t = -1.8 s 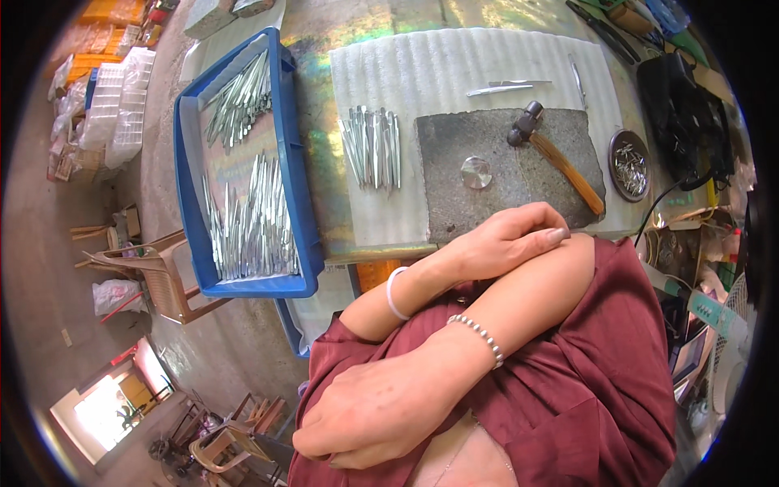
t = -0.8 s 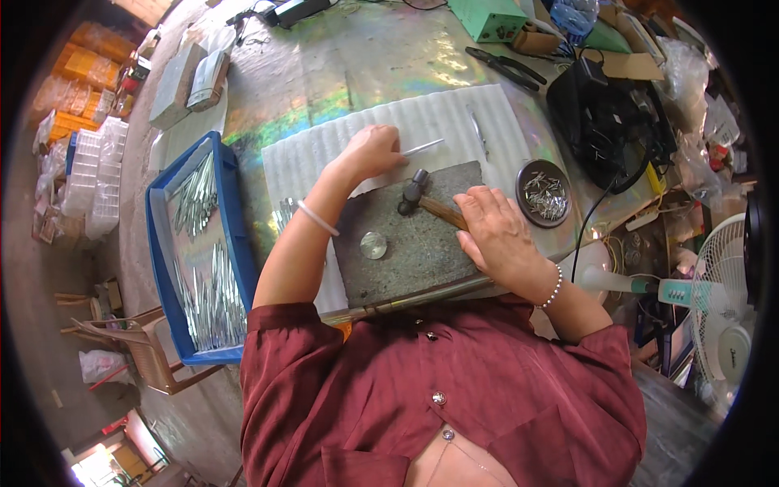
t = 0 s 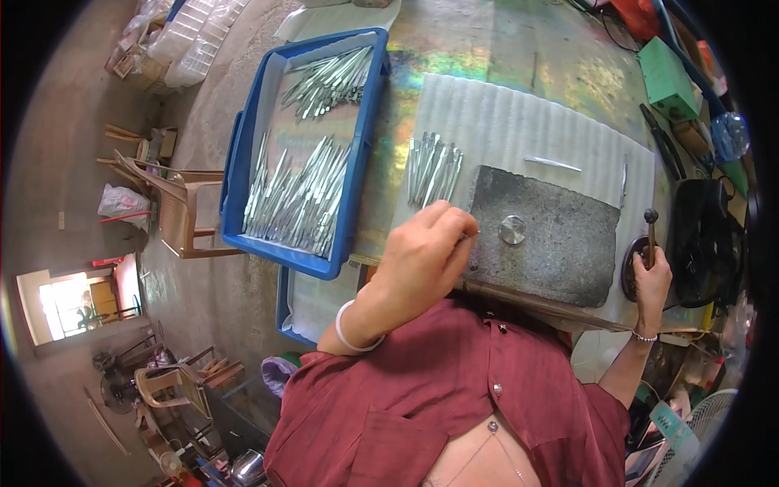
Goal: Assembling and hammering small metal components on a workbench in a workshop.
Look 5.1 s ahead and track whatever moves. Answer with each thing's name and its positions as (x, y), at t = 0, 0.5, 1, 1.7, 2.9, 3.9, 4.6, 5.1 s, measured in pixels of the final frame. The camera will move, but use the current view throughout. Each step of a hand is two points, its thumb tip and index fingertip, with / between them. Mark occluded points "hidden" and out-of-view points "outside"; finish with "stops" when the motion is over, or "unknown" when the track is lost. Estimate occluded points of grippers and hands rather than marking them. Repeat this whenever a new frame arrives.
ball-peen hammer with wooden handle: (651, 241) (652, 239) (650, 240) (649, 240) (680, 239) (568, 223) (568, 223) (524, 217)
slim silver compass leg: hidden (465, 235) (469, 246) (468, 249) (470, 221) (497, 230) (469, 218) (469, 208)
left hand: (468, 236)/(469, 231) (476, 238)/(479, 229) (481, 241)/(484, 236) (482, 252)/(483, 247) (501, 256)/(504, 243) (495, 234)/(507, 239) (468, 218)/(481, 219) (495, 229)/(496, 224)
right hand: (641, 255)/(648, 251) (643, 249)/(648, 250) (643, 255)/(648, 252) (641, 254)/(646, 253) (665, 253)/(665, 253) (527, 259)/(533, 254) (530, 254)/(544, 222) (518, 247)/(529, 216)

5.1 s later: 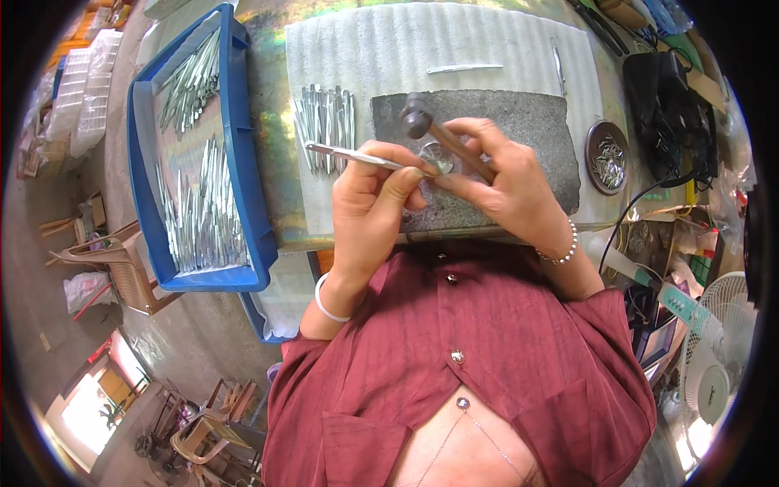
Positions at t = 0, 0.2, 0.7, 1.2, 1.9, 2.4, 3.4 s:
ball-peen hammer with wooden handle: (448, 140) (483, 128) (486, 134) (501, 141) (553, 187) (547, 214) (537, 136)
slim silver compass leg: (365, 158) (380, 161) (381, 164) (451, 197) (457, 183) (460, 181) (352, 137)
left hand: (413, 169)/(411, 162) (424, 168)/(424, 165) (421, 168)/(423, 163) (429, 181)/(443, 165) (433, 178)/(441, 169) (433, 178)/(441, 170) (373, 138)/(400, 149)
right hand: (452, 179)/(453, 138) (483, 169)/(486, 143) (493, 167)/(487, 147) (475, 189)/(478, 160) (551, 240)/(545, 178) (571, 267)/(570, 213) (547, 165)/(545, 121)

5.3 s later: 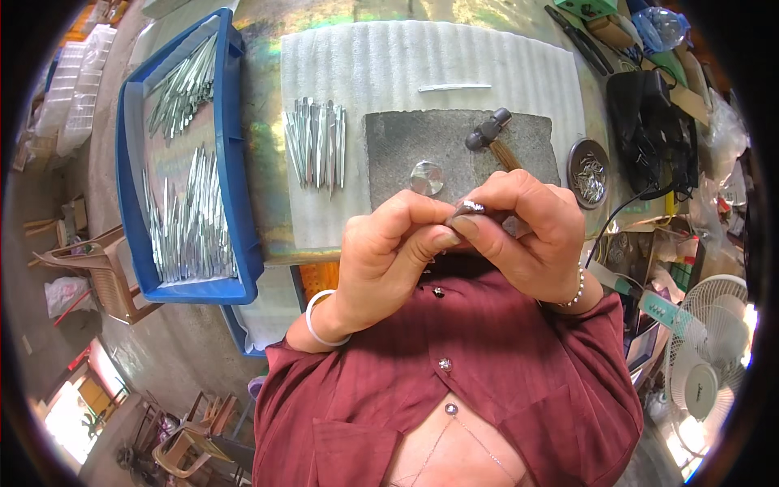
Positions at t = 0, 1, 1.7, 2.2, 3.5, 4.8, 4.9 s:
slim silver compass leg: (455, 212) (454, 236) (457, 237) (467, 214) (446, 265) (425, 246) (424, 246)
silver compass leg with thumbscrew: (473, 207) (462, 235) (467, 235) (484, 206) (528, 87) stops
left hand: (450, 231)/(452, 218) (468, 213)/(454, 213) (476, 209)/(462, 213) (479, 204)/(468, 200) (450, 281)/(450, 270) (429, 247)/(440, 243) (427, 247)/(439, 244)
right hand: (461, 223)/(473, 207) (466, 162)/(473, 180) (469, 164)/(476, 177) (498, 145)/(492, 160) (452, 237)/(449, 234) (418, 209)/(425, 210) (416, 208)/(423, 209)

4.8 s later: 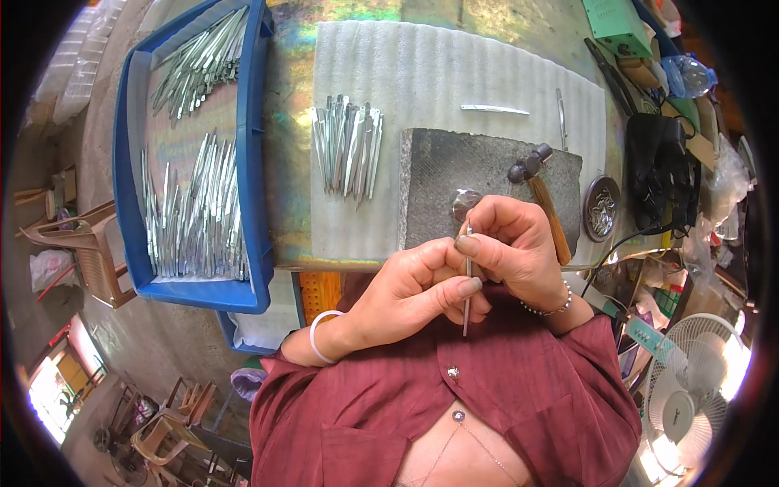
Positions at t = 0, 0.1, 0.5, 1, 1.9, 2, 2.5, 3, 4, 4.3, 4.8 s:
ball-peen hammer with wooden handle: (542, 195) (542, 195) (542, 195) (542, 195) (542, 195) (542, 195) (539, 189) (617, 205) (590, 152) (589, 148) (641, 176)
slim silver compass leg: (467, 278) (466, 277) (460, 277) (456, 272) (341, 183) (343, 147) hidden hidden hidden hidden hidden
slim silver compass leg: (494, 108) (494, 108) (494, 108) (494, 108) (494, 108) (494, 108) (494, 108) (498, 87) (415, 231) (416, 218) (401, 212)
left hand: (471, 279)/(479, 274) (469, 279)/(477, 275) (464, 277)/(473, 274) (458, 275)/(469, 270) (339, 170)/(335, 162) (347, 141)/(337, 133) (483, 101)/(473, 86) (455, 96)/(451, 86) (402, 232)/(411, 224) (408, 220)/(416, 208) (422, 219)/(420, 214)
right hand: (467, 241)/(471, 242) (465, 240)/(469, 241) (458, 240)/(462, 241) (453, 236)/(458, 236) (471, 253)/(470, 227) (490, 251)/(488, 233) (539, 219)/(555, 184) (611, 215)/(617, 206) (598, 169)/(599, 161) (601, 167)/(600, 159) (624, 200)/(623, 196)

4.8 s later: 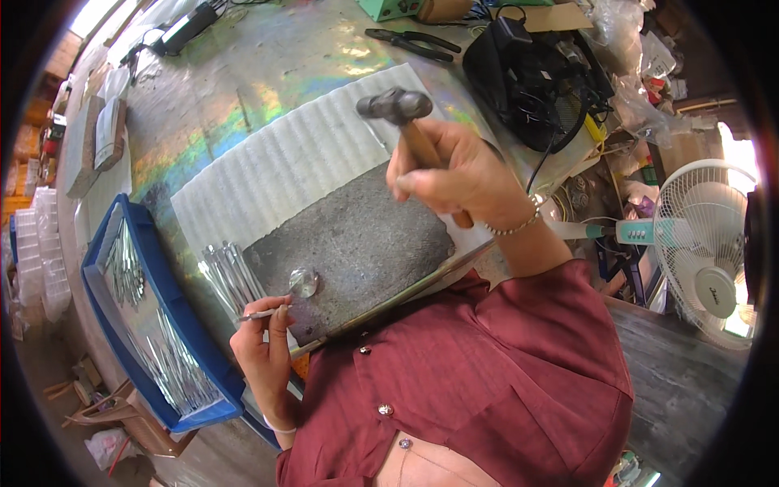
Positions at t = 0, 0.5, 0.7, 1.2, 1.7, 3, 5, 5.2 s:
ball-peen hammer with wooden handle: (416, 140) (320, 270) (307, 290) (314, 286) (299, 285) (330, 265) (349, 258) (351, 258)
slim silver compass leg: (263, 314) (270, 302) (274, 309) (282, 303) (278, 308) (235, 334) (269, 298) (268, 297)
left hand: (283, 309)/(283, 305) (283, 316)/(280, 291) (275, 317)/(289, 303) (277, 311)/(295, 302) (270, 309)/(284, 302) (243, 336)/(245, 323) (298, 288)/(297, 288) (300, 288)/(297, 289)
right hand: (410, 183)/(410, 178) (324, 312)/(320, 305) (311, 320)/(313, 316) (306, 312)/(308, 305) (296, 319)/(298, 295) (332, 297)/(329, 279) (352, 283)/(343, 272) (354, 282)/(344, 271)

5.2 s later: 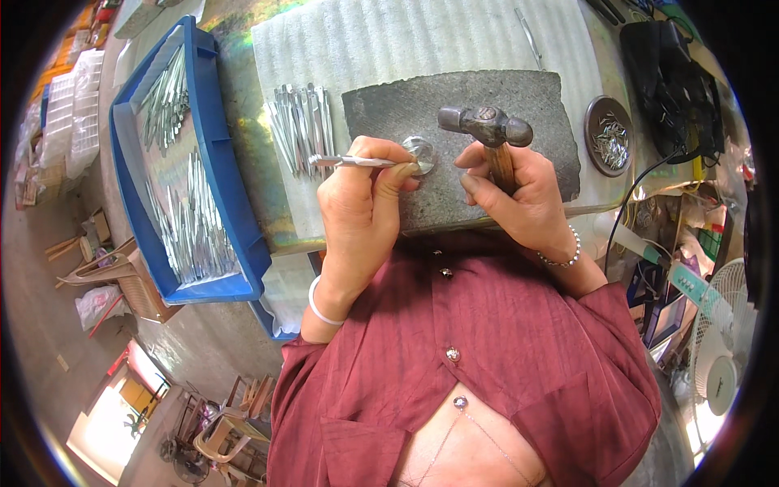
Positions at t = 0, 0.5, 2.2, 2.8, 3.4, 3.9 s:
ball-peen hammer with wooden handle: (495, 151) (439, 218) (535, 247) (507, 123) (532, 142) (532, 142)
slim silver compass leg: (357, 161) hidden (458, 178) (315, 155) (371, 183) (380, 178)
silver compass leg with thumbscrew: (528, 38) (528, 38) (528, 38) (528, 38) (547, 20) (565, 5)
left hand: (405, 163)/(403, 162) (419, 189)/(428, 168) (415, 176)/(420, 172) (342, 161)/(367, 158) (382, 180)/(390, 165) (395, 200)/(404, 169)
right hand: (470, 182)/(464, 164) (452, 220)/(440, 186) (586, 323)/(592, 277) (535, 154)/(529, 106) (526, 26)/(526, 8) (566, 19)/(564, 13)

